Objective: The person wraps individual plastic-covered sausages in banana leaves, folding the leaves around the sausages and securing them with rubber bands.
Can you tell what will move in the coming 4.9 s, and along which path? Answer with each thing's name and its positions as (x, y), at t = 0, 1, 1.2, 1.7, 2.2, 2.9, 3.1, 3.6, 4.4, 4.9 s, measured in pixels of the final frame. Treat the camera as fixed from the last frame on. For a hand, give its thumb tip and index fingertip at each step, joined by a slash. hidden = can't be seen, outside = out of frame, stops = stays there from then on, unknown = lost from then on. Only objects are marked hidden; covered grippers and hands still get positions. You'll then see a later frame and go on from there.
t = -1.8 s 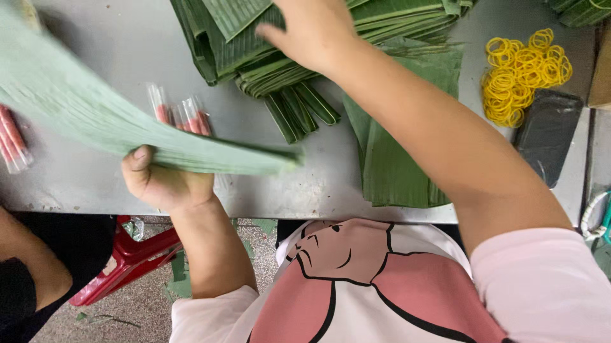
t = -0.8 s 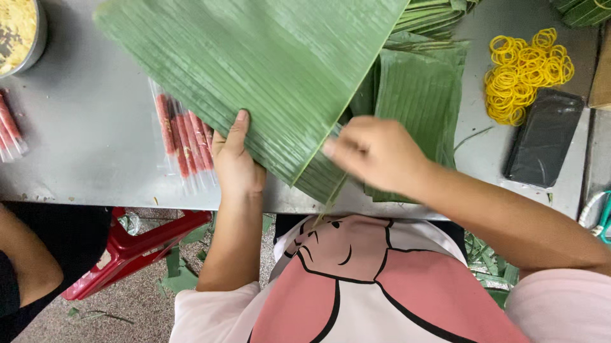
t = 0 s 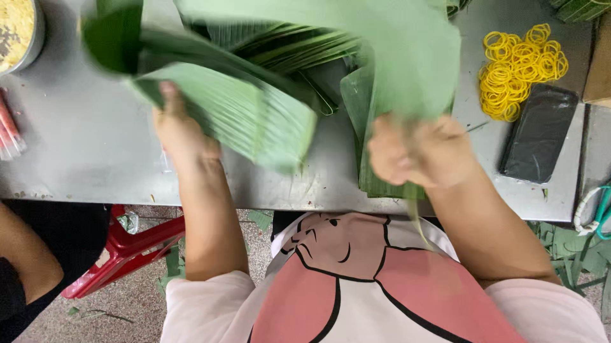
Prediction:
stack of banana leaf sheets: (234, 100) (285, 87) (278, 74) (232, 95) (279, 75) (242, 102) (293, 79) (282, 90) (282, 83) (416, 86)
left hand: (171, 82)/(177, 69) (225, 89)/(220, 62) (210, 91)/(217, 70) (181, 91)/(178, 72) (215, 91)/(219, 71) (187, 77)/(183, 58) (225, 89)/(229, 67) (218, 94)/(214, 70) (259, 109)/(230, 58) (449, 146)/(450, 138)
right hand: (410, 133)/(394, 142) (285, 170)/(294, 181) (276, 167)/(280, 174) (393, 75)/(380, 111) (273, 148)/(276, 150) (398, 94)/(381, 133) (299, 131)/(290, 144) (362, 76)/(354, 112) (344, 126)/(339, 82) (598, 194)/outside

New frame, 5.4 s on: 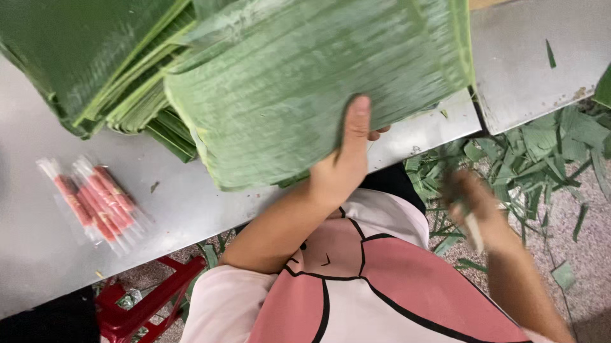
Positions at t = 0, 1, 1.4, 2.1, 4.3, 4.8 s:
stack of banana leaf sheets: (320, 91) (527, 134) (541, 130) (306, 119) (257, 109) (257, 109)
teal-handled scissors: (463, 205) (514, 206) (576, 194) (517, 101) stops
narrow banana leaf piece: hidden hidden hidden hidden (114, 80) (28, 85)
left hand: (371, 119)/(377, 103) (533, 192)/(531, 178) (534, 203)/(536, 184) (298, 171)/(249, 133) (74, 62)/(73, 58) (2, 60)/(1, 52)
right hand: (450, 207)/(448, 183) (510, 212)/(486, 199) (575, 207)/(533, 192) (468, 112)/(467, 97) (110, 59)/(128, 42) (119, 58)/(142, 49)

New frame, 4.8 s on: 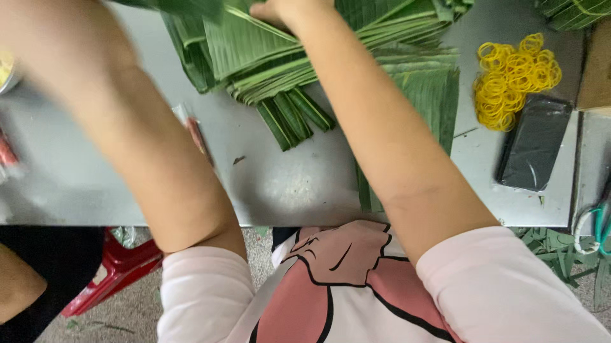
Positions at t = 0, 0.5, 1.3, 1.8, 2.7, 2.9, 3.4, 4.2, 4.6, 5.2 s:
narrow banana leaf piece: (181, 10) (123, 164) (379, 212) (388, 185) (392, 134) (401, 135) (392, 139) (395, 129) (395, 118) (390, 125)
plastic-wrapped pink sausage: hidden hidden hidden hidden (294, 167) (389, 169) (392, 177) hidden hidden hidden
banana leaf wrapper: hidden (427, 129) (427, 129) (427, 129) (427, 129) (427, 129) (427, 129) (427, 129) (427, 129) (407, 168)
left hand: outside (39, 145)/(48, 75) (394, 171)/(400, 168) (328, 187)/(323, 171) (299, 170)/(290, 158) (360, 170)/(370, 158) (373, 172)/(360, 175) (393, 180)/(396, 164) (388, 160)/(389, 146) (373, 222)/(387, 198)
right hand: (254, 15)/(274, 14) (322, 31)/(323, 17) (406, 209)/(415, 172) (437, 183)/(431, 167) (386, 199)/(383, 158) (421, 185)/(408, 179) (415, 176)/(427, 180) (405, 180)/(407, 162) (406, 161)/(404, 142) (404, 151)/(404, 127)

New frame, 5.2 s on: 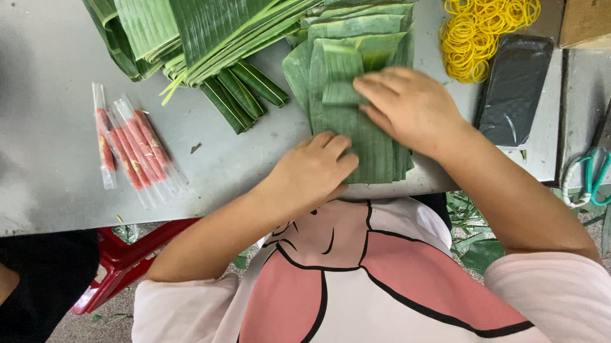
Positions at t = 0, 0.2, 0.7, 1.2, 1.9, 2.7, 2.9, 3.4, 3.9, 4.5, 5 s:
narrow banana leaf piece: (344, 86) (342, 124) hidden hidden hidden hidden hidden hidden hidden hidden hidden
banana leaf wrapper: (361, 129) (362, 148) (358, 117) (355, 119) (351, 81) (336, 103) (349, 126) (367, 136) (376, 181) (385, 181) (389, 180)
left hand: (341, 191)/(349, 164) (339, 185)/(344, 166) (347, 122)/(342, 116) (350, 130)/(347, 112) (345, 96)/(343, 68) (364, 139)/(362, 110) (362, 144)/(357, 116) (366, 188)/(363, 100) (364, 184)/(388, 145) (366, 205)/(387, 147) (373, 207)/(390, 140)
right hand: (363, 111)/(357, 85) (364, 150)/(357, 125) (363, 138)/(367, 118) (363, 132)/(362, 111) (361, 100)/(356, 72) (367, 125)/(364, 80) (370, 166)/(354, 129) (370, 184)/(365, 130) (368, 187)/(365, 170) (399, 138)/(382, 133) (400, 143)/(388, 144)

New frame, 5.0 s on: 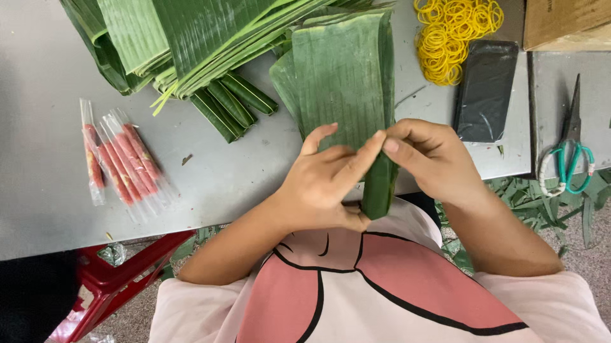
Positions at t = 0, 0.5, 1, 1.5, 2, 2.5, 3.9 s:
banana leaf wrapper: (380, 179) (364, 171) (337, 149) (319, 118) (266, 98) (324, 143) hidden
yellow rubber band: hidden hidden (361, 122) (321, 122) (313, 147) (321, 143) hidden
left hand: (365, 207)/(379, 140) (366, 204)/(357, 128) (332, 197)/(346, 106) (334, 163)/(303, 84) (298, 134)/(280, 80) (352, 176)/(297, 105) (210, 101)/(208, 67)
right hand: (389, 144)/(376, 145) (461, 23)/(461, 14) (379, 129)/(375, 124) (358, 174)/(351, 165) (363, 203)/(355, 191) (357, 161)/(329, 144) outside

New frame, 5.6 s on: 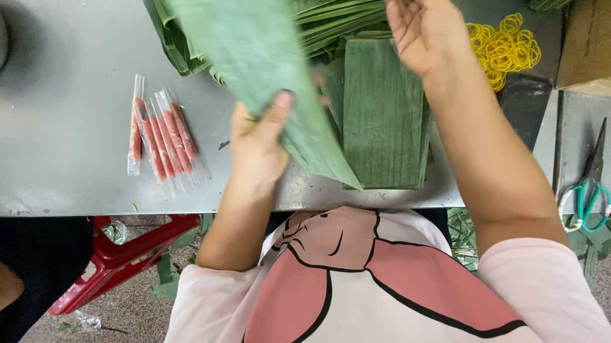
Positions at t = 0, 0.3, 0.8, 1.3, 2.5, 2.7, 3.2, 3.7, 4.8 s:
narrow banana leaf piece: (263, 71) (389, 96) (373, 173) (404, 100) (374, 110) (377, 105) (380, 97) (379, 95) (389, 136)
plastic-wrapped pink sausage: (136, 129) (136, 129) (136, 129) (136, 129) (379, 143) (383, 140) hidden hidden hidden
banana leaf wrapper: (384, 112) (384, 112) (384, 112) (384, 112) (384, 112) (384, 112) (384, 112) (384, 112) (388, 153)
left hand: (288, 103)/(289, 79) (356, 121)/(369, 108) (377, 153)/(380, 150) (194, 117)/(183, 106) (354, 142)/(342, 143) (368, 161)/(364, 141) (374, 139)/(376, 126) (369, 125)/(369, 113) (367, 154)/(373, 143)
right hand: outside (413, 49)/(402, 33) (373, 159)/(392, 130) (417, 118)/(414, 103) (400, 146)/(410, 152) (393, 159)/(396, 142) (389, 146)/(392, 131) (391, 128)/(389, 110) (395, 164)/(394, 139)

